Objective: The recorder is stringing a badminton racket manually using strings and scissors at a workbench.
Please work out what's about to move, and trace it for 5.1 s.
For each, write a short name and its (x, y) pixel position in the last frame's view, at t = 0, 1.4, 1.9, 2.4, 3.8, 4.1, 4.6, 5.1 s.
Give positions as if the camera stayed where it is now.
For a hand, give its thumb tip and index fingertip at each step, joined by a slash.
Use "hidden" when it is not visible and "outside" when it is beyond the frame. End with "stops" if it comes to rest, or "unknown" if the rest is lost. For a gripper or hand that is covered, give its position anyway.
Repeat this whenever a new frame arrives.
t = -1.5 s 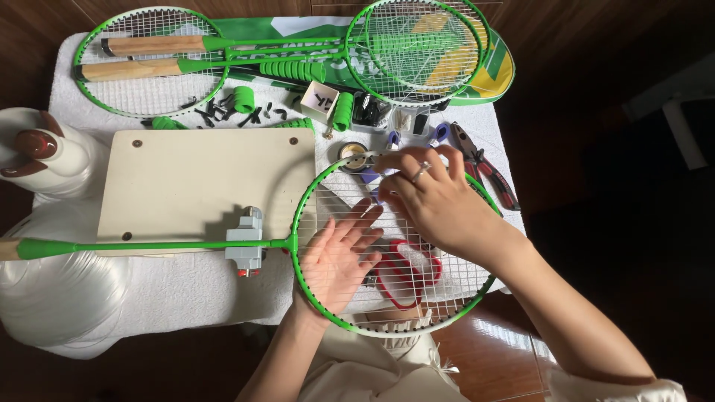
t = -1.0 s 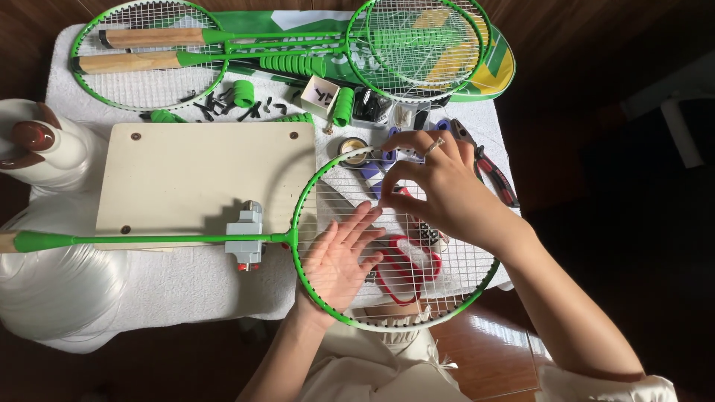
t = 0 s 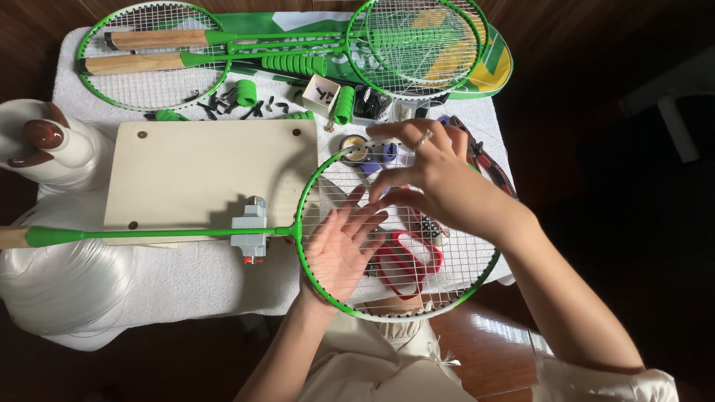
white racket string: (377, 203) (382, 209) (379, 208) (374, 210) (381, 220) (382, 217) (379, 222) (385, 226)
left hand: (330, 213)/(359, 194) (331, 224)/(375, 211) (329, 224)/(367, 208) (319, 223)/(358, 203) (328, 221)/(363, 206) (330, 227)/(370, 212) (331, 236)/(367, 218) (335, 239)/(376, 230)
right hand: (387, 204)/(374, 193) (385, 211)/(369, 176) (387, 208)/(371, 178) (385, 209)/(368, 178) (393, 232)/(385, 221) (427, 202)/(432, 152) (390, 225)/(385, 152) (387, 225)/(381, 163)

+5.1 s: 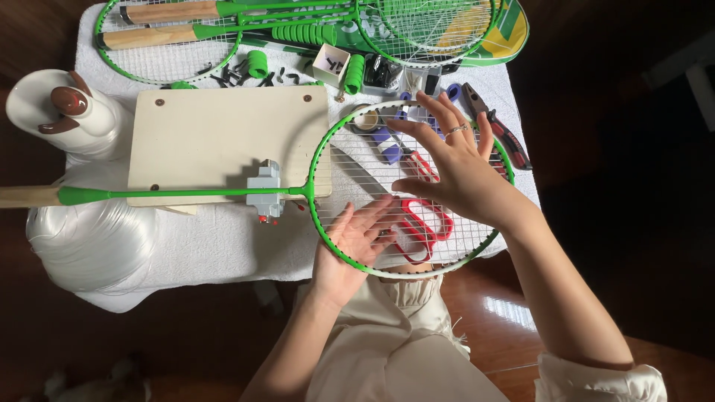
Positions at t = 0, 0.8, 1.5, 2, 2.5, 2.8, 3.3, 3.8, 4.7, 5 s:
white racket string: (395, 193) (390, 203) (384, 207) (390, 209) (387, 216) (393, 220) (396, 223) (400, 222) (390, 231) (391, 235)
left hand: (347, 207)/(387, 199) (336, 205)/(370, 186) (341, 212)/(380, 200) (347, 213)/(393, 211) (351, 212)/(394, 212) (354, 215)/(397, 212) (354, 227)/(392, 219) (351, 233)/(387, 220) (348, 232)/(375, 227) (355, 235)/(387, 225)
right hand: (397, 191)/(392, 130) (401, 208)/(393, 190) (393, 211)/(375, 163) (393, 211)/(376, 162) (405, 217)/(393, 212) (415, 227)/(405, 219) (404, 221)/(391, 180) (406, 218)/(389, 177) (407, 232)/(394, 212) (395, 234)/(394, 204)

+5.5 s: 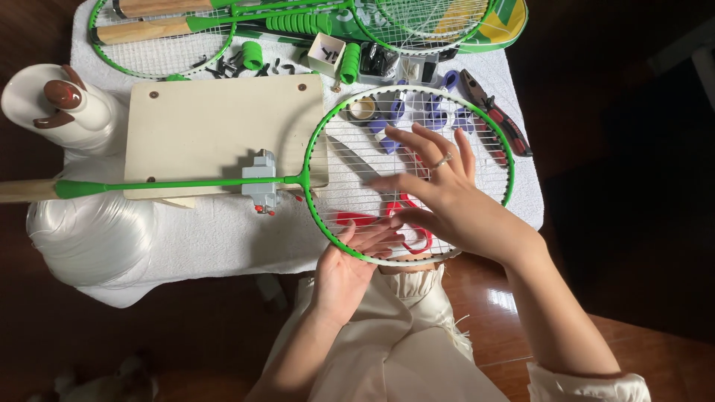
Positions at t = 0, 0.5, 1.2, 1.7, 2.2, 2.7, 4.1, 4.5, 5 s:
white racket string: (393, 221) (387, 229) (390, 235) (400, 239) (430, 232) (427, 233) (433, 247) (435, 259) (433, 265)
left hand: (346, 224)/(384, 219) (349, 226)/(379, 221) (352, 234)/(387, 228) (362, 235)/(398, 235) (382, 242)/(419, 237) (370, 238)/(411, 238) (412, 249)/(417, 245) (416, 292)/(430, 266) (423, 291)/(426, 284)
right hand: (398, 219)/(376, 189) (411, 232)/(386, 224) (395, 236)/(389, 197) (406, 231)/(387, 190) (442, 226)/(448, 197) (434, 229)/(442, 211) (468, 246)/(464, 236) (461, 246)/(464, 223) (453, 249)/(452, 223)

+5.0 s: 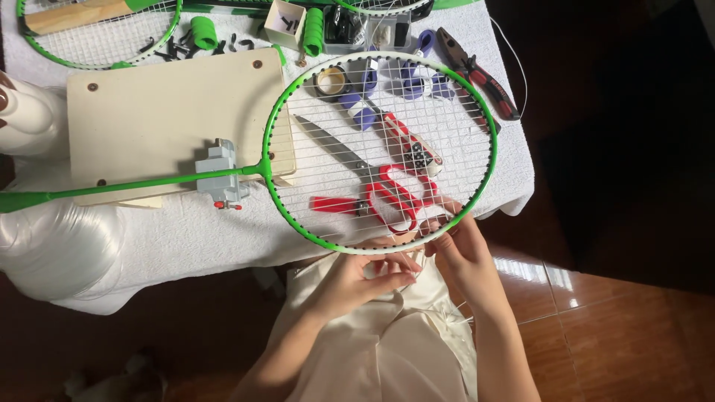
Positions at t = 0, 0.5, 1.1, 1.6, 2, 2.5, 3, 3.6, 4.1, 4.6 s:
white racket string: (417, 249) (401, 231) (397, 230) (395, 229) (397, 229) (396, 229) (397, 229) (395, 228) (397, 231) (401, 245)
left hand: (406, 278)/(410, 269) (378, 233)/(385, 227) (376, 229)/(377, 223) (374, 230)/(372, 223) (379, 235)/(376, 224) (373, 229)/(373, 222) (381, 237)/(377, 225) (372, 228)/(362, 220) (380, 231)/(367, 224) (393, 247)/(390, 222)
right hand: (438, 231)/(436, 202) (424, 237)/(416, 219) (417, 235)/(406, 223) (417, 236)/(404, 221) (417, 233)/(402, 223) (417, 234)/(402, 222) (416, 234)/(402, 223) (416, 236)/(403, 222) (414, 234)/(399, 223) (416, 255)/(402, 254)

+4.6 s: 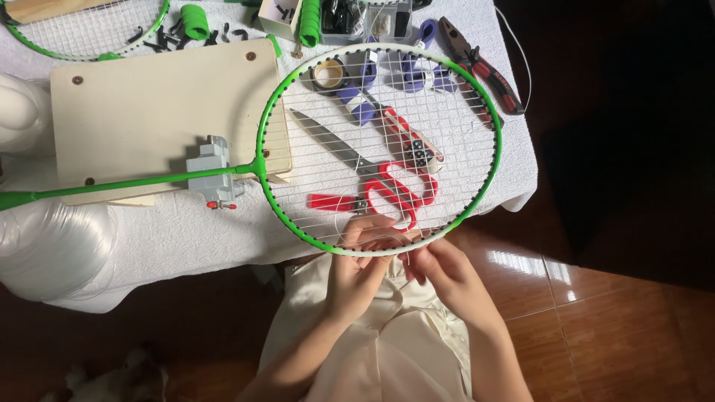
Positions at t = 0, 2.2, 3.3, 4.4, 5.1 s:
white racket string: (402, 246) (417, 255) (433, 285) (399, 305) (369, 311)
left hand: (394, 248)/(391, 223) (403, 248)/(427, 242) (393, 248)/(426, 251) (408, 298)/(406, 306) (374, 281)/(383, 309)
right hand: (417, 255)/(402, 254) (512, 335)/(508, 327) (437, 335)/(416, 340) (502, 102)/(466, 93) (435, 176)/(402, 176)

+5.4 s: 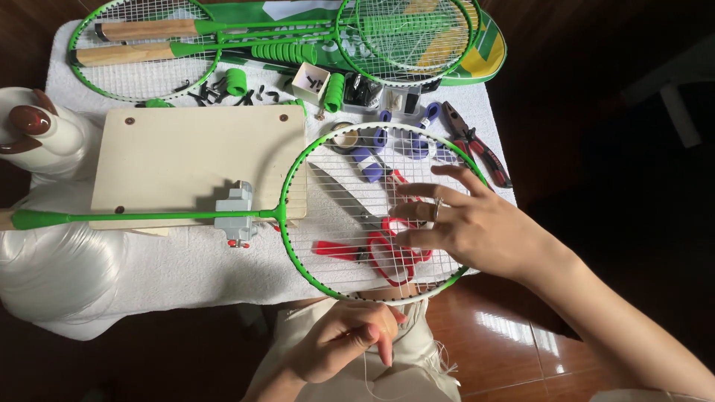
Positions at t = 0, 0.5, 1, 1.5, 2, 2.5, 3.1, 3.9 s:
white racket string: (365, 360) (364, 357) (365, 357) (365, 359) (372, 385) outside (458, 325) (489, 318)
left hand: (372, 329)/(378, 361) (372, 330)/(377, 361) (373, 328)/(378, 362) (370, 328)/(378, 363) (381, 350)/(387, 375) outside (362, 381)/(348, 377) outside
right hand: (435, 243)/(399, 239) (436, 186)/(395, 189) (434, 178)/(391, 187) (443, 261)/(406, 258) (457, 296)/(430, 280) (395, 397)/(390, 379) (388, 391)/(369, 351) (398, 374)/(374, 361)

